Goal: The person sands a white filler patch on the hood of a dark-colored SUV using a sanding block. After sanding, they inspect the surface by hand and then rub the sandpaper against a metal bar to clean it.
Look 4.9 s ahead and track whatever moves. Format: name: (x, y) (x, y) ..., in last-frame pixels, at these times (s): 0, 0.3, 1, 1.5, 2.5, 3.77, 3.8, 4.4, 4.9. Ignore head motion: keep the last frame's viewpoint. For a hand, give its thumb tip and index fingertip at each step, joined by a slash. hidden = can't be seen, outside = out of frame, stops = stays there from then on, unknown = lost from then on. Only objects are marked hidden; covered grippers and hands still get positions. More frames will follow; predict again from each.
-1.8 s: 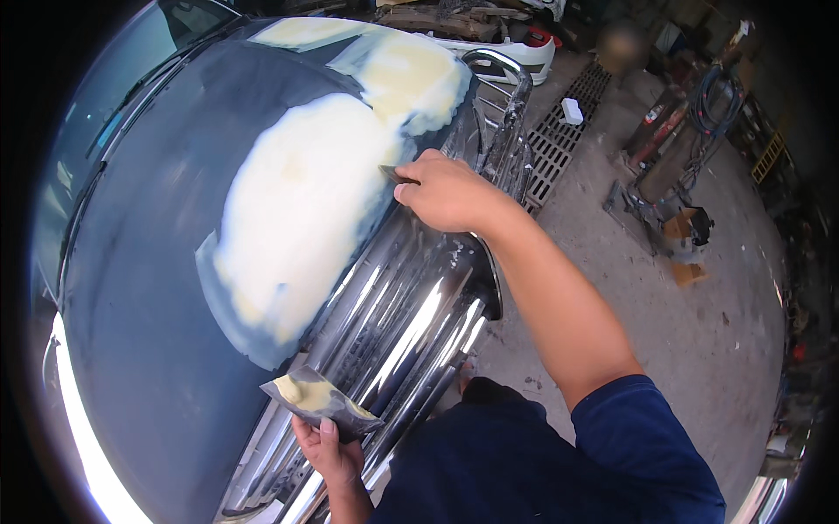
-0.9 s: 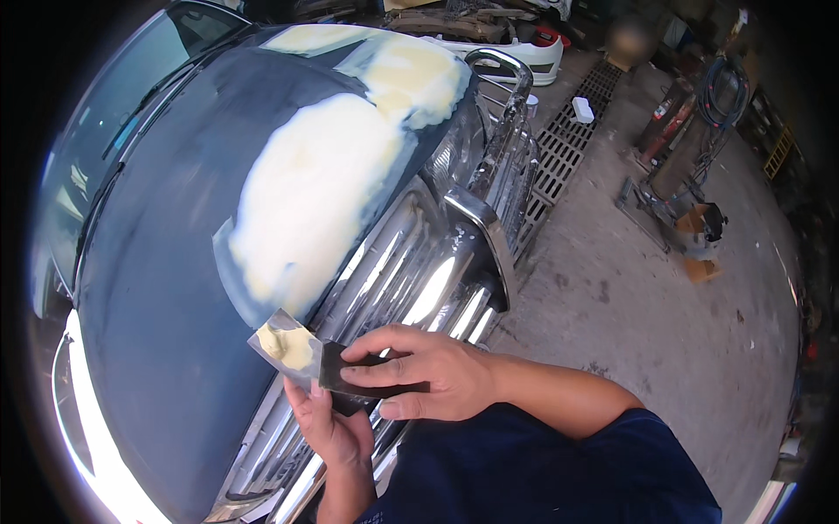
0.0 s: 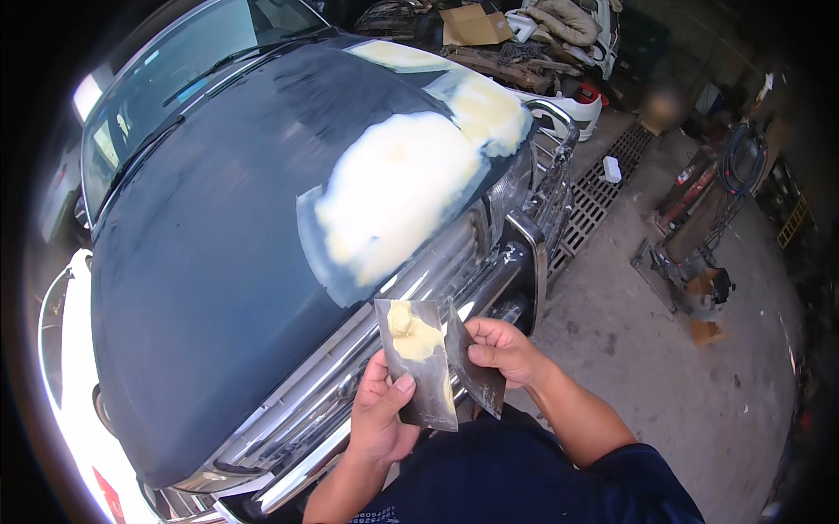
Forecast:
shiny metal filler spreader: (418, 363) (391, 346) (591, 394) (578, 438) (625, 454) (678, 366) (678, 363) (699, 321) (700, 289)
dark stained metal filler spreader: (473, 360) (514, 373) (594, 401) (592, 444) (694, 443) (686, 432) (686, 432) (707, 364) (719, 316)
left hand: (413, 380)/(408, 341) (396, 375)/(372, 336) (590, 420)/(590, 391) (565, 471)/(577, 445) (625, 462)/(623, 447) (679, 368)/(676, 358) (680, 365)/(677, 355) (701, 317)/(698, 316) (701, 280)/(700, 282)
right hand: (471, 349)/(455, 344) (523, 369)/(514, 332) (600, 398)/(592, 357) (599, 436)/(581, 396) (691, 450)/(703, 435) (690, 434)/(697, 426) (690, 434)/(696, 426) (710, 367)/(713, 352) (720, 313)/(714, 301)

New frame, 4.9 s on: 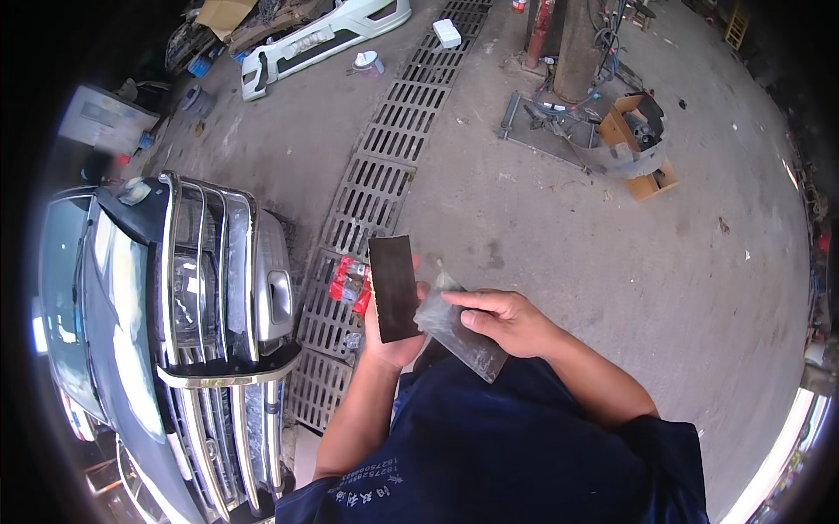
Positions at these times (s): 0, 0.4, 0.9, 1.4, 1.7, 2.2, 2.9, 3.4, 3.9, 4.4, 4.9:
shiny metal filler spreader: (395, 288) (372, 209) (371, 118) (379, 90) (346, 75) (310, 77) (340, 46) (317, 54) (293, 77) (338, 91) (296, 108)
dark stained metal filler spreader: (460, 329) (381, 204) (437, 100) (443, 65) (408, 109) (345, 70) (390, 59) (376, 70) (348, 74) (331, 59) (375, 88)
left hand: (383, 275)/(413, 257) (360, 197)/(385, 189) (361, 116)/(336, 112) (375, 89)/(352, 83) (345, 75)/(327, 70) (306, 82)/(298, 71) (334, 44)/(330, 59) (344, 38)/(307, 76) (319, 66)/(290, 96) (347, 80)/(337, 86) (293, 107)/(265, 123)
right hand: (466, 318)/(444, 298) (379, 183)/(362, 176) (430, 83)/(414, 79) (441, 54)/(428, 50) (405, 97)/(390, 98) (349, 66)/(333, 64) (378, 52)/(360, 61) (359, 63)/(338, 79) (330, 68)/(306, 79) (330, 58)/(305, 53) (368, 86)/(341, 90)

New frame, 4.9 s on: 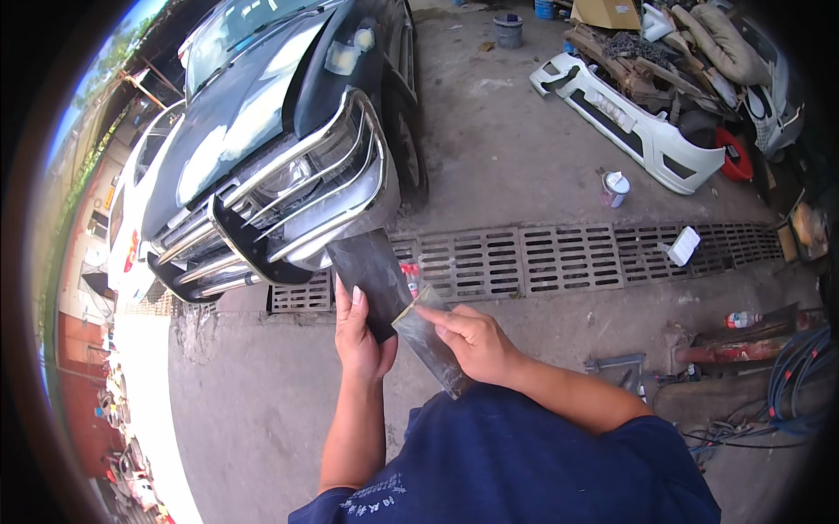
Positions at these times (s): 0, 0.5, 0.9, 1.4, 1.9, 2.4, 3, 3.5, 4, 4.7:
shiny metal filler spreader: (371, 282) (358, 269) (367, 273) (366, 268) (383, 278) (401, 295) (394, 312) (392, 289) (411, 331) (442, 349)
dark stained metal filler spreader: (434, 342) (420, 364) (423, 344) (417, 353) (429, 288) (443, 307) (428, 312) (416, 335) (429, 292) (429, 290)
left hand: (358, 290)/(350, 255) (362, 302)/(342, 260) (361, 305)/(345, 263) (360, 295)/(351, 250) (374, 297)/(368, 255) (392, 306)/(391, 268) (395, 321)/(391, 284) (393, 324)/(381, 280) (402, 350)/(416, 309) (424, 362)/(437, 331)
right hand: (439, 329)/(419, 308) (418, 340)/(398, 322) (422, 318)/(400, 300) (421, 330)/(401, 311) (438, 275)/(416, 257) (448, 293)/(421, 276) (437, 291)/(418, 272) (420, 309)/(402, 287) (444, 276)/(425, 252) (437, 285)/(410, 274)

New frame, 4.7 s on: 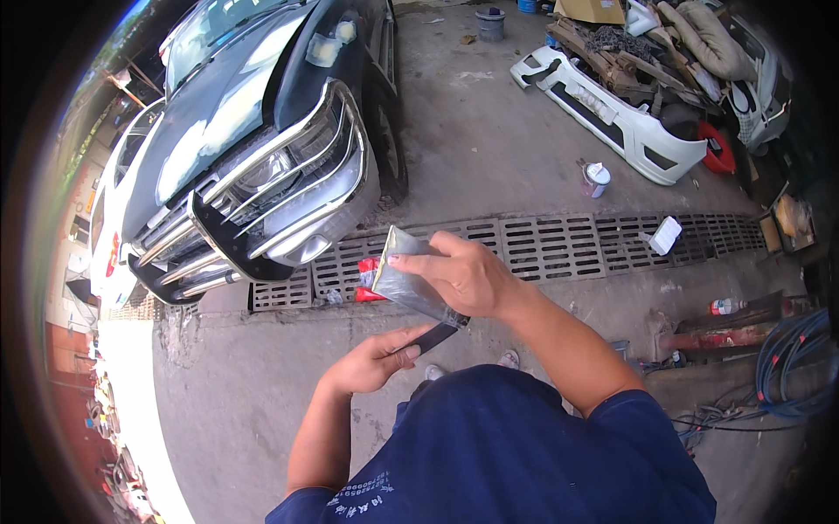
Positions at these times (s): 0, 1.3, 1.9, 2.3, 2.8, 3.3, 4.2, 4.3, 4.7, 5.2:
shiny metal filler spreader: (430, 338) (393, 306) (394, 308) (402, 301) (387, 306) (404, 299) (385, 317) (381, 321) (392, 316) (389, 339)
dark stained metal filler spreader: (417, 278) (465, 328) (464, 283) (435, 304) (426, 308) (469, 331) (477, 277) (467, 289) (439, 310) (428, 335)
left hand: (412, 352)/(424, 321) (387, 302)/(375, 290) (385, 303)/(378, 289) (404, 295)/(386, 277) (388, 299)/(367, 284) (400, 291)/(397, 271) (380, 301)/(383, 285) (375, 300)/(380, 287) (388, 307)/(386, 292) (390, 334)/(386, 315)
right hand: (425, 272)/(396, 261) (458, 314)/(440, 295) (472, 282)/(477, 237) (457, 317)/(437, 298) (457, 322)/(432, 307) (453, 313)/(463, 314) (475, 268)/(487, 255) (466, 283)/(478, 268) (436, 315)/(441, 290) (415, 351)/(414, 315)

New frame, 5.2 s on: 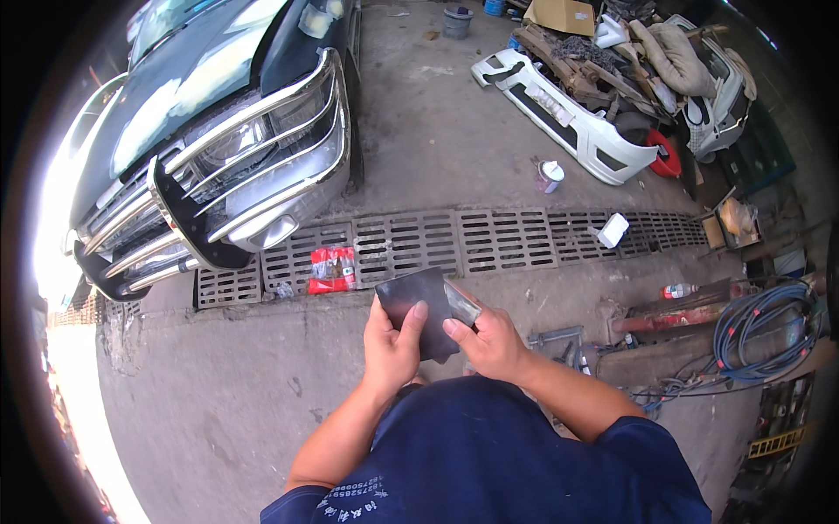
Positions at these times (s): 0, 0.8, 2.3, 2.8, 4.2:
shiny metal filler spreader: (419, 314) (536, 361) (534, 380) (488, 363) (503, 351)
dark stained metal filler spreader: (463, 307) (558, 327) hidden (552, 343) (530, 363)
left hand: (423, 307)/(413, 289) (534, 358)/(524, 335) (537, 378)/(525, 372) (495, 352)/(473, 330) (515, 347)/(502, 332)
right hand: (451, 324)/(443, 287) (559, 354)/(546, 327) (532, 386)/(525, 363) (562, 342)/(544, 316) (523, 360)/(520, 358)

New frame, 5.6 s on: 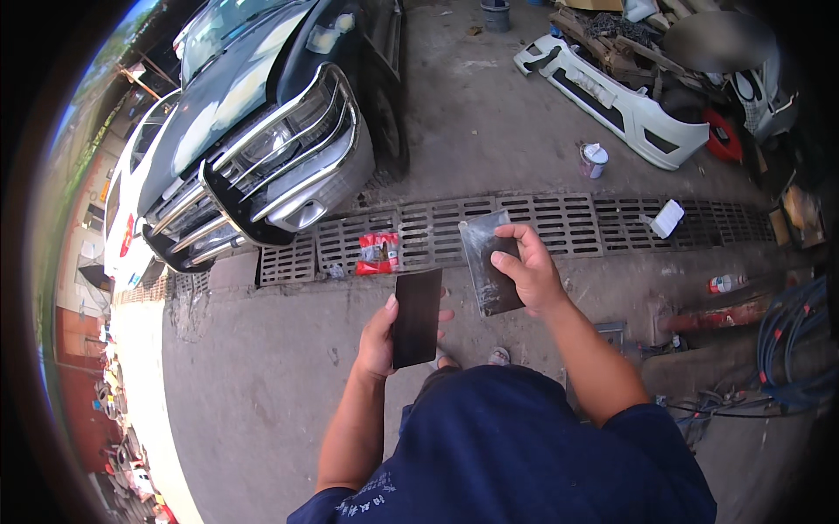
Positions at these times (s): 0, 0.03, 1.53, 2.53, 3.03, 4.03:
shiny metal filler spreader: (417, 318) (415, 315) (439, 327) (417, 309) (411, 316) (393, 280)
dark stained metal filler spreader: (493, 263) (490, 269) (417, 270) (455, 330) (476, 248) (473, 298)
left hand: (392, 296)/(431, 287) (390, 295)/(429, 286) (434, 317)/(441, 324) (401, 298)/(403, 293) (397, 308)/(396, 301) (389, 275)/(378, 260)
right hand: (492, 259)/(492, 237) (490, 266)/(490, 244) (437, 297)/(439, 289) (438, 322)/(447, 318) (476, 248)/(477, 246) (480, 296)/(470, 277)

